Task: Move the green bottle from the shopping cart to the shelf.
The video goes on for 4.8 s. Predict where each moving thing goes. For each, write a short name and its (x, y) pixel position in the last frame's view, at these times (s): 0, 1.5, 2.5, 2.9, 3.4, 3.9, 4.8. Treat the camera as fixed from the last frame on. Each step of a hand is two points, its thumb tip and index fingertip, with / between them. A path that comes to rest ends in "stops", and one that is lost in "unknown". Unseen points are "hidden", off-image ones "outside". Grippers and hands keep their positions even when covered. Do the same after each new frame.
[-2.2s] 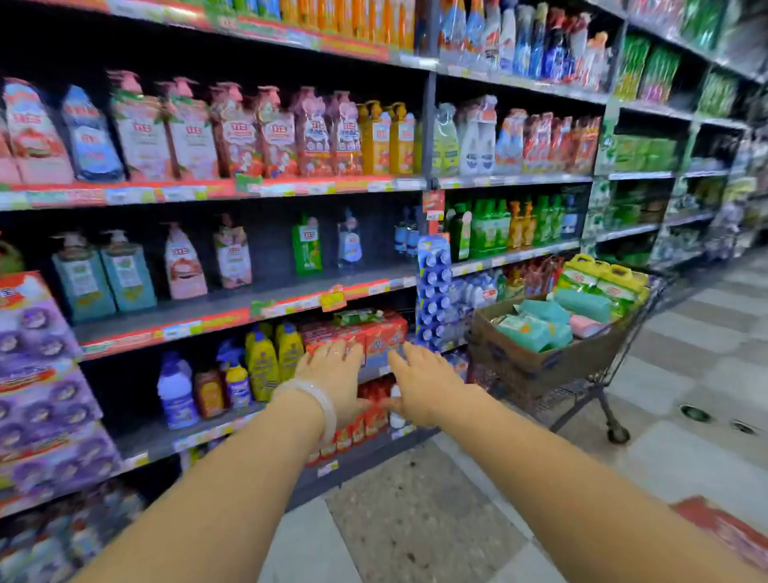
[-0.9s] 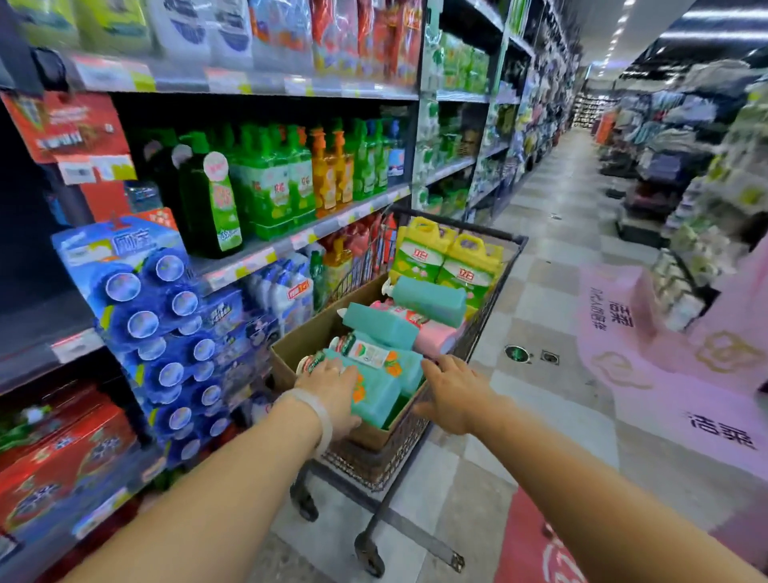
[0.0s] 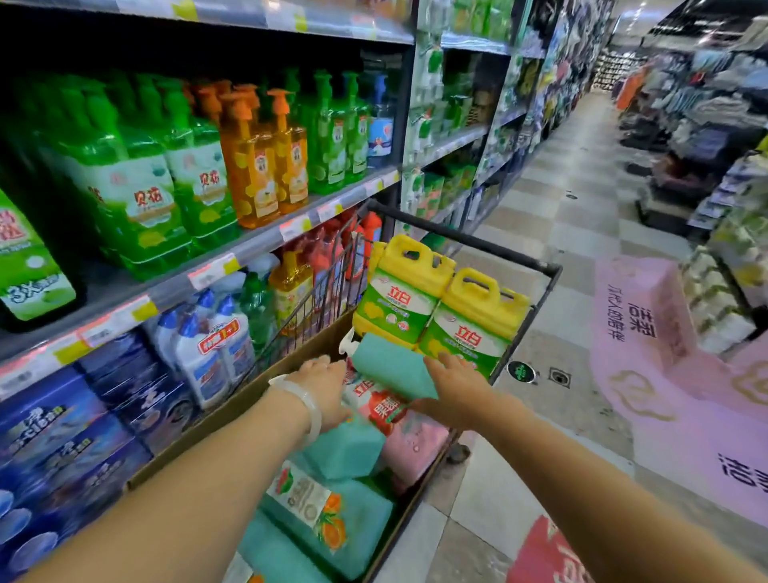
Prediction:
teal pump bottle with orange label: (394, 367) (397, 386) outside hidden hidden hidden hidden
left hand: (355, 407)/(342, 359) (386, 374)/(377, 379) outside unknown
right hand: (408, 399)/(425, 355) (393, 384)/(378, 387) outside unknown

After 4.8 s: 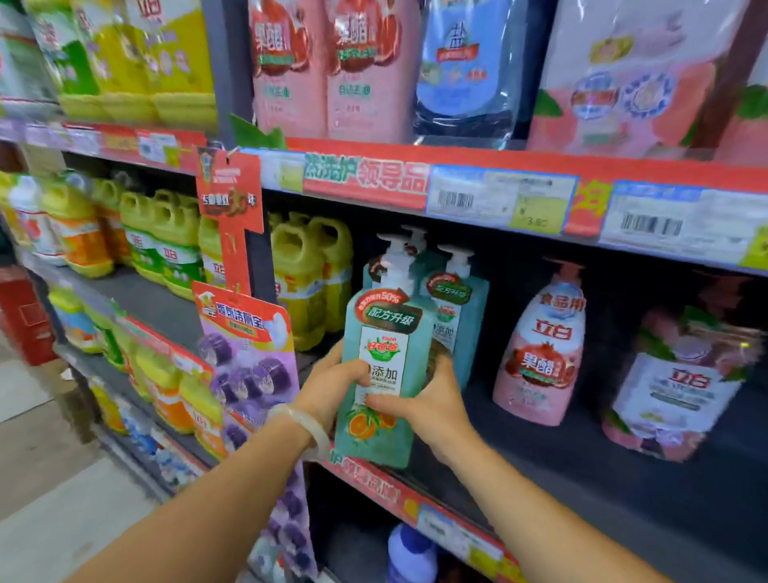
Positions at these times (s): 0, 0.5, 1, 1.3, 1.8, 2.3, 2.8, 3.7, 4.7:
teal pump bottle with orange label: (384, 367) (366, 332) (368, 325) stops
left hand: (360, 387)/(379, 349) (348, 350)/(349, 332) (355, 357)/(350, 332) (357, 360)/(350, 332) (355, 362)/(334, 341) (356, 368)/(336, 344) (410, 441)/(420, 401) unknown
right hand: (366, 404)/(407, 353) (344, 369)/(390, 332) (352, 363)/(388, 338) (356, 365)/(389, 343) (360, 383)/(387, 358) (361, 385)/(386, 358) (431, 450)/(449, 403) unknown

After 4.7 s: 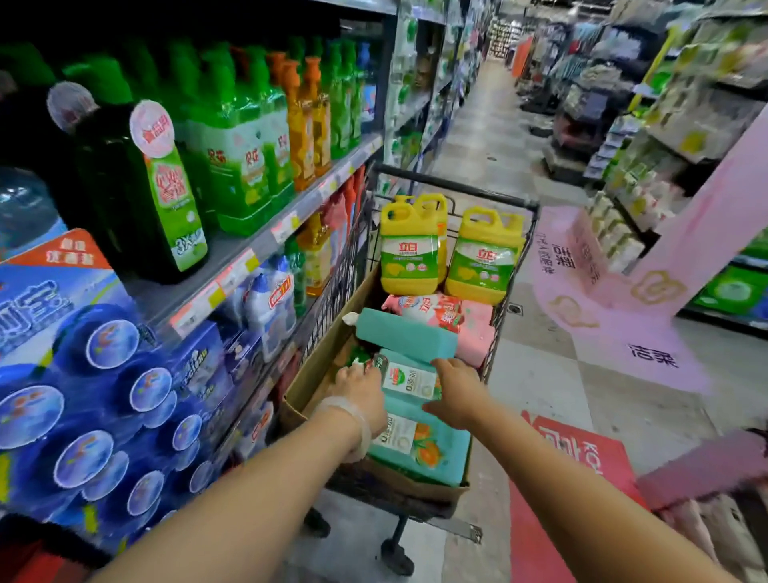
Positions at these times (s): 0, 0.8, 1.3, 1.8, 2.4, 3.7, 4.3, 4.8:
teal pump bottle with orange label: (406, 335) (407, 339) (415, 318) (403, 330) hidden hidden hidden hidden
left hand: (377, 401)/(374, 375) (411, 311)/(383, 333) (418, 311)/(389, 318) (417, 335)/(368, 334) unknown
right hand: (422, 403)/(433, 363) (415, 347)/(407, 324) (427, 330)/(409, 322) (429, 354)/(388, 337) unknown

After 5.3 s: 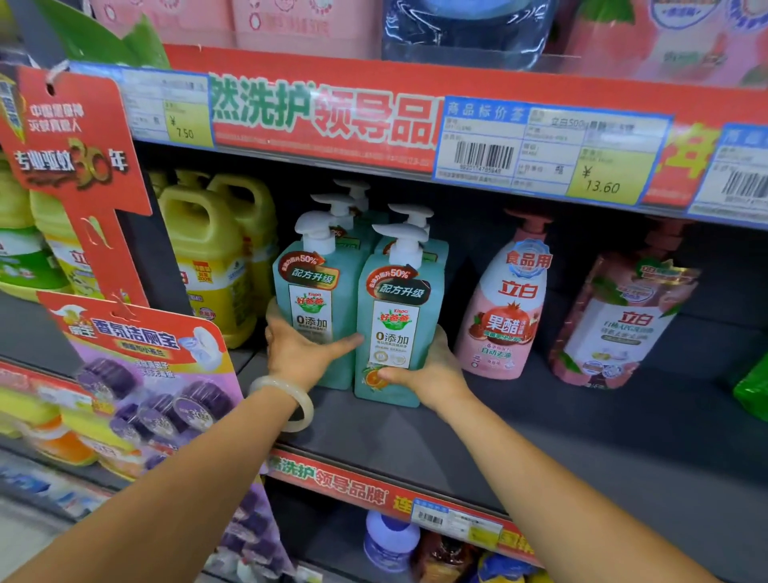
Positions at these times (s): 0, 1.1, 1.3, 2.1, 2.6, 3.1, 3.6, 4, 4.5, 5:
left hand: (362, 341)/(291, 298) (424, 412)/(387, 372) (507, 468)/(495, 400) unknown
right hand: (377, 374)/(416, 326) (421, 411)/(442, 377) (517, 470)/(532, 418) unknown

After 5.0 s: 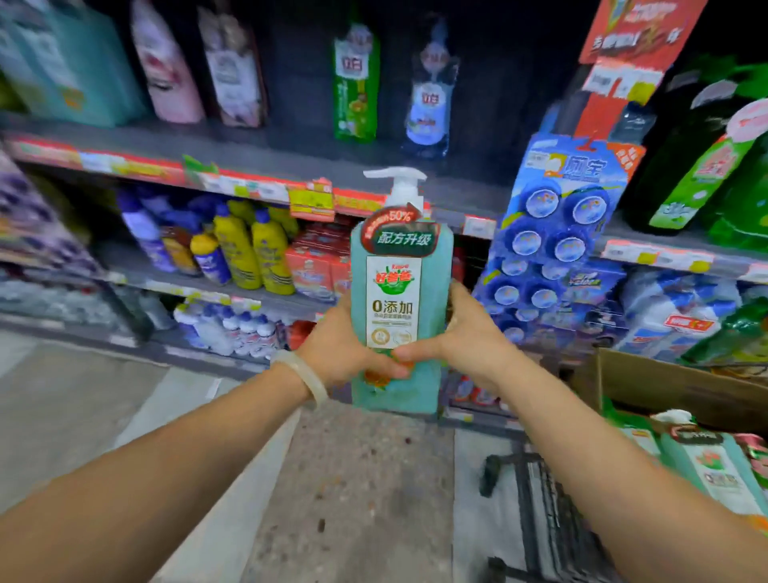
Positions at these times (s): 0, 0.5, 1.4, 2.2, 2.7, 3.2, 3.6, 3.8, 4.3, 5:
teal pump bottle with orange label: (400, 310) (71, 229) (4, 64) (2, 68) outside stops
left hand: (400, 379)/(403, 321) (101, 295)/(87, 236) (27, 117)/(5, 73) (23, 109)/(15, 89) (17, 110)/outside (10, 107)/(2, 88) (25, 128)/(19, 119) (37, 143)/(36, 127) (188, 221)/(209, 196) (480, 443)/(521, 419)
right hand: (395, 356)/(417, 291) (95, 278)/(102, 210) (15, 105)/(32, 63) (5, 101)/(21, 71) (2, 102)/(30, 81) outside/(31, 81) (14, 114)/(50, 93) (39, 125)/(68, 106) (193, 229)/(219, 207) (495, 485)/(557, 484)

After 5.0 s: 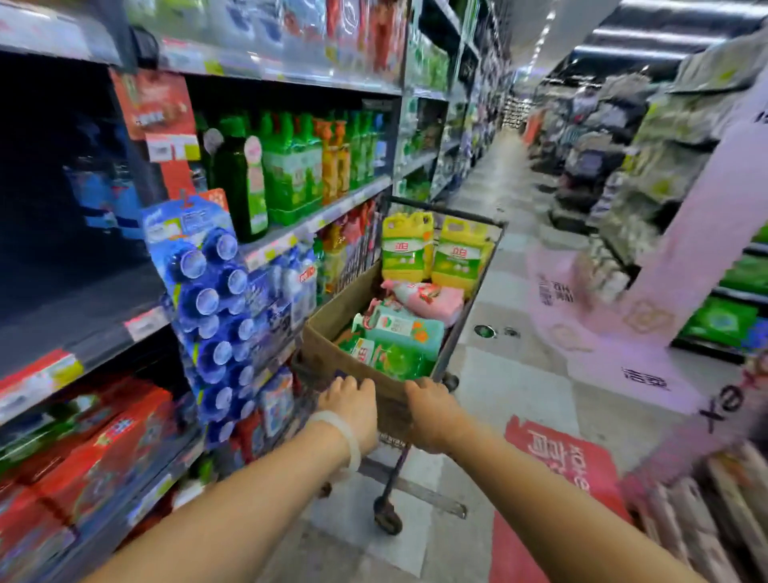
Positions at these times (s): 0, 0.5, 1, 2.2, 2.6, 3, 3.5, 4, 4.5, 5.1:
teal pump bottle with orange label: (406, 329) (406, 329) (404, 334) (354, 289) (278, 400) outside hidden hidden hidden hidden
left hand: (372, 427)/(364, 389) (389, 345)/(375, 326) (412, 334)/(385, 319) (388, 305)/(358, 288) (352, 420)/(273, 401) outside unknown
right hand: (400, 430)/(407, 390) (411, 338)/(413, 315) (413, 323)/(405, 308) (375, 289)/(352, 275) (329, 405)/(266, 369) outside unknown

